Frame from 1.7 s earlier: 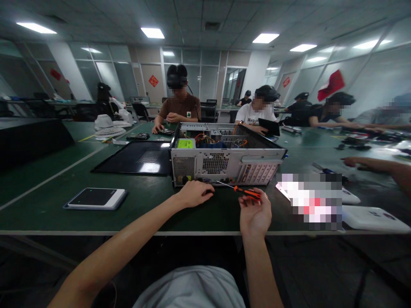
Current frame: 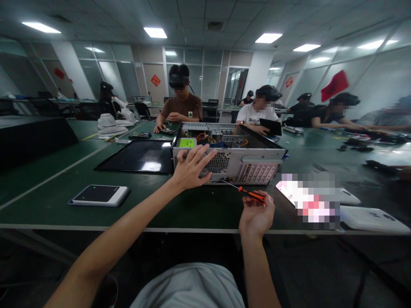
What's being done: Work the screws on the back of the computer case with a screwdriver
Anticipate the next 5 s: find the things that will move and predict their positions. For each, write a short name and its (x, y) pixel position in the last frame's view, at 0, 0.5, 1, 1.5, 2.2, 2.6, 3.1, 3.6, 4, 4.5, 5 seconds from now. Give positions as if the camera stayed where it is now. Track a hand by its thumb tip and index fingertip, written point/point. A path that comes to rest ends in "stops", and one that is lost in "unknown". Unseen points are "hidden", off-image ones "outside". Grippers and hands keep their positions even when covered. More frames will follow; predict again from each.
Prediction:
orange and black screwdriver: (248, 192) (209, 200) (199, 207) stops
left hand: (209, 173)/(215, 150) (183, 165)/(171, 140) (187, 174)/(174, 147) (188, 181)/(175, 148) (188, 182)/(175, 148) (189, 179)/(172, 154) (184, 176)/(183, 161) (184, 176)/(183, 159) stops
right hand: (268, 196)/(261, 195) (211, 206)/(209, 202) (195, 228)/(195, 219) stops

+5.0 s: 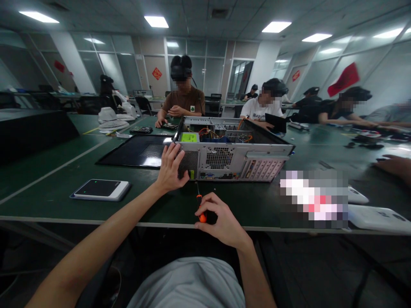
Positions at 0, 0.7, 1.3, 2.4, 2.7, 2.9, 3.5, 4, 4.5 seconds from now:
left hand: (187, 171)/(184, 152) (186, 173)/(186, 155) (195, 185)/(214, 172) (201, 182)/(219, 171) stops
right hand: (196, 225)/(196, 218) (195, 225)/(194, 216) (193, 221)/(194, 210) (200, 221)/(195, 207) (193, 219)/(194, 203) (191, 221)/(195, 211) (196, 212)/(193, 202) (193, 221)/(195, 204) (200, 217)/(196, 202)

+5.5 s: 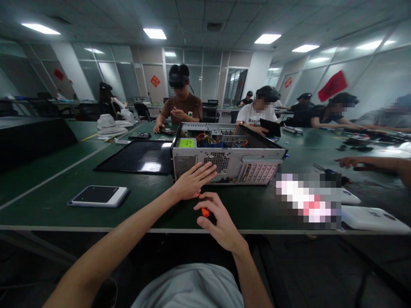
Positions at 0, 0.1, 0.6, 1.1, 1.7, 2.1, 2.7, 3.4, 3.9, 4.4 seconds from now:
orange and black screwdriver: (203, 206) (202, 205) (202, 200) (236, 192) stops
left hand: (201, 187)/(216, 173) (200, 186)/(216, 173) (204, 188)/(216, 173) (194, 185)/(209, 175) (183, 191)/(185, 190) (187, 193)/(191, 193) (198, 192)/(205, 190) (202, 188)/(205, 188) (205, 185)/(205, 178) (208, 189)/(209, 183)
right hand: (196, 215)/(194, 211) (195, 216)/(195, 206) (203, 207)/(197, 193) (254, 191)/(245, 188) stops

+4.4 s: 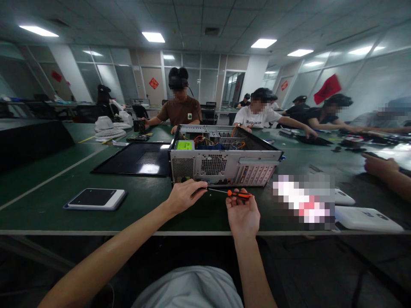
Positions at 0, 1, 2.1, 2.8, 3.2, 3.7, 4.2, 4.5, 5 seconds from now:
orange and black screwdriver: (235, 193) (235, 193) (234, 191) (172, 185) (163, 186) (165, 185) (163, 182) (166, 179) (163, 180)
left hand: (206, 191)/(206, 185) (205, 190)/(205, 185) (201, 186)/(203, 181) (173, 161)/(163, 145) (173, 162)/(159, 144) (174, 163)/(158, 145) (165, 162)/(163, 148) (166, 136)/(169, 131) (200, 144)/(192, 142)
right hand: (250, 194)/(244, 191) (253, 191)/(245, 194) (252, 189)/(244, 194) (159, 197)/(162, 183) (148, 195)/(152, 181) (150, 193)/(156, 179) (155, 194)/(159, 174) (160, 193)/(155, 181) (161, 196)/(153, 182)

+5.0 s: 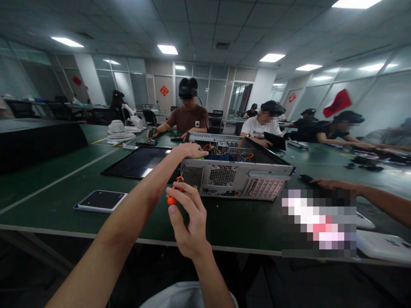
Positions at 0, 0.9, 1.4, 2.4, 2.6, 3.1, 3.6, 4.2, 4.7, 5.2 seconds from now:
orange and black screwdriver: (175, 190) (174, 192) (175, 193) (180, 193) (179, 190) (180, 188) (205, 202) (243, 223) (246, 225) (250, 225)
left hand: (209, 154)/(201, 151) (209, 155)/(200, 150) (209, 155)/(200, 150) (208, 155)/(200, 150) (209, 155)/(200, 150) (209, 155)/(200, 150) (209, 156)/(200, 149) (209, 156)/(199, 150) (205, 148)/(204, 143) (219, 178)/(224, 175)
right hand: (172, 207)/(166, 192) (165, 205)/(168, 194) (164, 205)/(172, 187) (164, 200)/(178, 210) (165, 197)/(169, 208) (183, 190)/(175, 197) (197, 206)/(195, 199) (233, 206)/(231, 207) (231, 213)/(232, 212) (233, 210)/(231, 213)

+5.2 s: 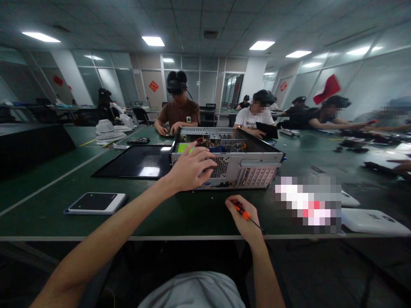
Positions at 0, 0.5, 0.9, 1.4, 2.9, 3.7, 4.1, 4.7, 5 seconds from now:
orange and black screwdriver: (244, 213) (245, 213) (245, 213) (245, 212) (225, 198) (227, 198) (228, 200) (222, 208) (217, 210)
left hand: (211, 170)/(216, 167) (210, 197)/(218, 199) (210, 197)/(213, 198) (216, 195)/(214, 198) (208, 174)/(203, 180) (207, 180)/(205, 181) (200, 191)/(198, 191) (195, 196)/(197, 197) (194, 197)/(198, 198)
right hand: (227, 200)/(226, 203) (227, 200)/(226, 204) (227, 200)/(226, 204) (226, 201)/(225, 204) (226, 197)/(230, 216) (230, 196)/(232, 204) (239, 195)/(240, 202) (224, 213)/(226, 209) (221, 214)/(215, 212)

